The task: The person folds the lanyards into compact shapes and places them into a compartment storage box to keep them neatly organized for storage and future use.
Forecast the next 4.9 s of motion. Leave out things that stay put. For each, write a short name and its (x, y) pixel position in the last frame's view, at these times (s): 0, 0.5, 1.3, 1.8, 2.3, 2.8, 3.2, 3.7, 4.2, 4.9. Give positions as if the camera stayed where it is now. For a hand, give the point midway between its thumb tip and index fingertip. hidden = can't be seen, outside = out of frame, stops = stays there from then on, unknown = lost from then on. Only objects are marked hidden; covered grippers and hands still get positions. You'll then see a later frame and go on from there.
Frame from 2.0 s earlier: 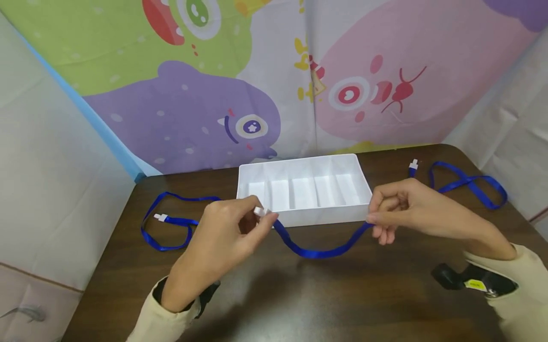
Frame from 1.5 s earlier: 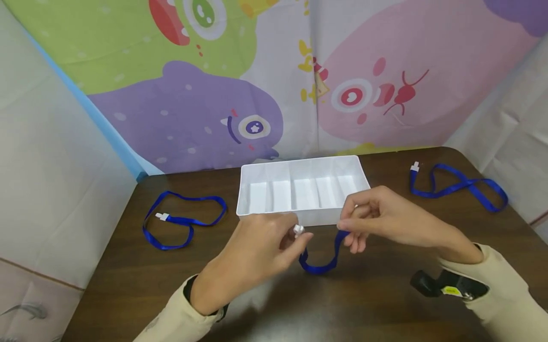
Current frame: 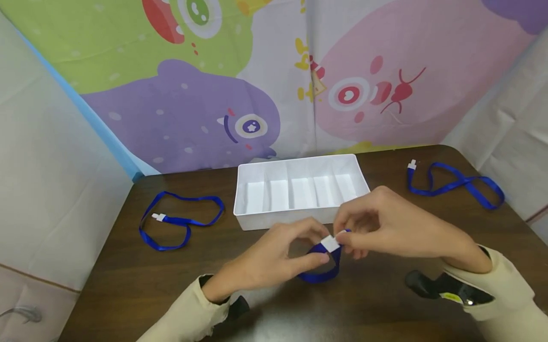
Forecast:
blue lanyard with white clip: (325, 266) (330, 257) (343, 258) (343, 250) (351, 228) (371, 208) (379, 204) (369, 194) (358, 193) (359, 196)
left hand: (325, 247) (324, 250) (341, 260) (342, 259) (336, 257) (337, 262) (338, 261) (319, 234) (303, 230) (314, 238)
right hand: (333, 241) (348, 232) (342, 230) (351, 212) (371, 187) (403, 161) (417, 151) (415, 150) (405, 156) (398, 154)

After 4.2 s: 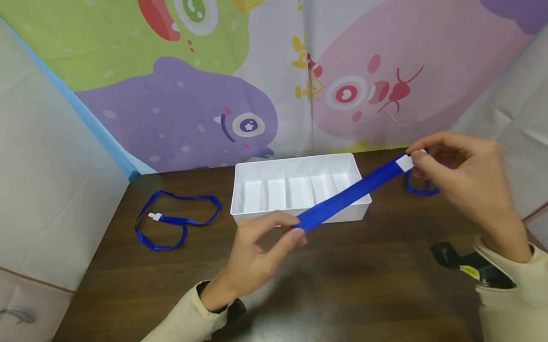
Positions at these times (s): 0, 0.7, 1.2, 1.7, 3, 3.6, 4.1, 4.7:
blue lanyard with white clip: (355, 193) (356, 196) (361, 201) (359, 201) (348, 215) (317, 210) (301, 225) (294, 232)
left hand: (300, 230) (310, 238) (315, 248) (316, 240) (323, 267) (288, 232) (290, 224) (293, 227)
right hand: (403, 156) (395, 154) (393, 156) (390, 157) (364, 169) (339, 185) (311, 211) (298, 226)

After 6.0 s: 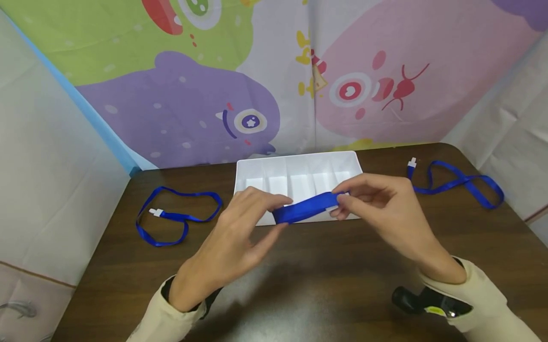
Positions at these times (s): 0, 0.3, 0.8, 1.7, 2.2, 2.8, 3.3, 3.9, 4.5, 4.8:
blue lanyard with white clip: (309, 207) (309, 205) (312, 202) (309, 208) (309, 213) (308, 220) (308, 232) (312, 243) (297, 234) (294, 232)
left hand: (285, 212) (281, 209) (276, 208) (278, 213) (276, 222) (280, 230) (282, 249) (298, 250) (300, 234) (298, 232)
right hand: (330, 197) (330, 197) (332, 197) (334, 200) (333, 206) (330, 211) (329, 217) (318, 233) (308, 229) (305, 227)

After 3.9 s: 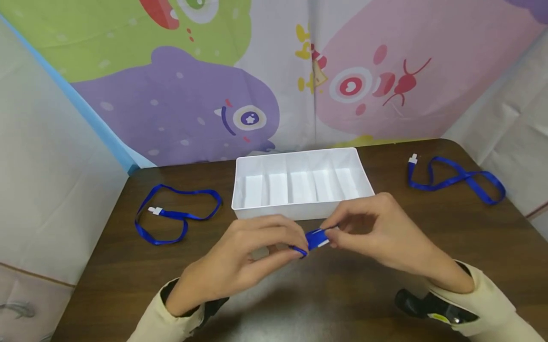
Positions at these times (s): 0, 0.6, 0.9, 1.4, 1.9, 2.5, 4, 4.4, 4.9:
blue lanyard with white clip: (313, 241) (298, 233) (295, 230) (298, 227) (304, 231) (313, 235) (359, 170) (354, 180) (353, 197)
white compartment storage box: (302, 184) (302, 184) (302, 184) (302, 184) (302, 184) (302, 184) (302, 184) (306, 198) (308, 198)
left hand: (299, 249) (301, 232) (298, 231) (295, 218) (297, 226) (306, 235) (277, 220) (277, 231) (278, 233)
right hand: (319, 231) (309, 227) (305, 225) (308, 225) (310, 227) (310, 232) (354, 172) (350, 183) (350, 198)

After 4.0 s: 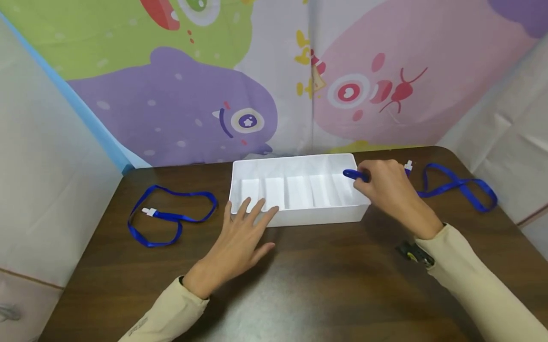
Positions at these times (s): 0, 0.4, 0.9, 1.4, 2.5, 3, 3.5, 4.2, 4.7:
blue lanyard with white clip: (356, 175) (351, 185) (350, 202) (351, 206) (366, 204) stops
blue lanyard with white clip: (456, 183) (456, 183) (456, 183) (456, 183) (456, 183) (455, 184) (438, 191) (425, 259) (382, 227)
white compartment storage box: (299, 190) (304, 202) (305, 202) (305, 202) (312, 200) (318, 197) stops
left hand: (273, 223) (273, 234) (274, 237) (273, 237) (280, 233) (286, 230) (290, 225) (325, 206) (307, 217)
right hand: (351, 177) (346, 187) (347, 203) (343, 209) (396, 178) (405, 190) (410, 155) (361, 202) (372, 210)

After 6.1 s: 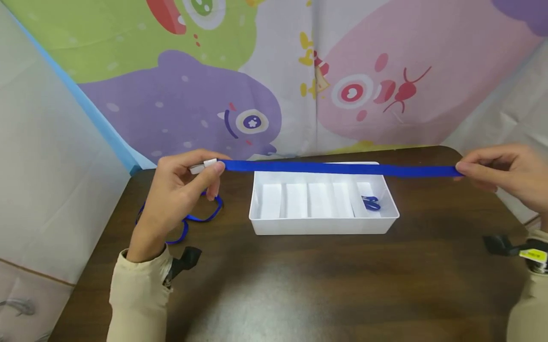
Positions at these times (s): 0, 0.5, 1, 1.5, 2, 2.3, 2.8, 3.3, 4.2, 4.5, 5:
blue lanyard with white clip: (336, 168) (336, 162) (341, 162) (339, 189) (338, 190) (333, 178) (331, 183) (320, 231) (316, 249) (312, 253) (310, 263)
left hand: (225, 167) (217, 162) (234, 177) (243, 187) (234, 182) (222, 183) (210, 188) (218, 186) (274, 192) (280, 204) (301, 221)
right hand: (446, 170) (459, 153) (448, 149) (434, 171) (440, 167) (441, 165) (440, 164) (425, 173) (374, 197) (357, 203) (334, 218)

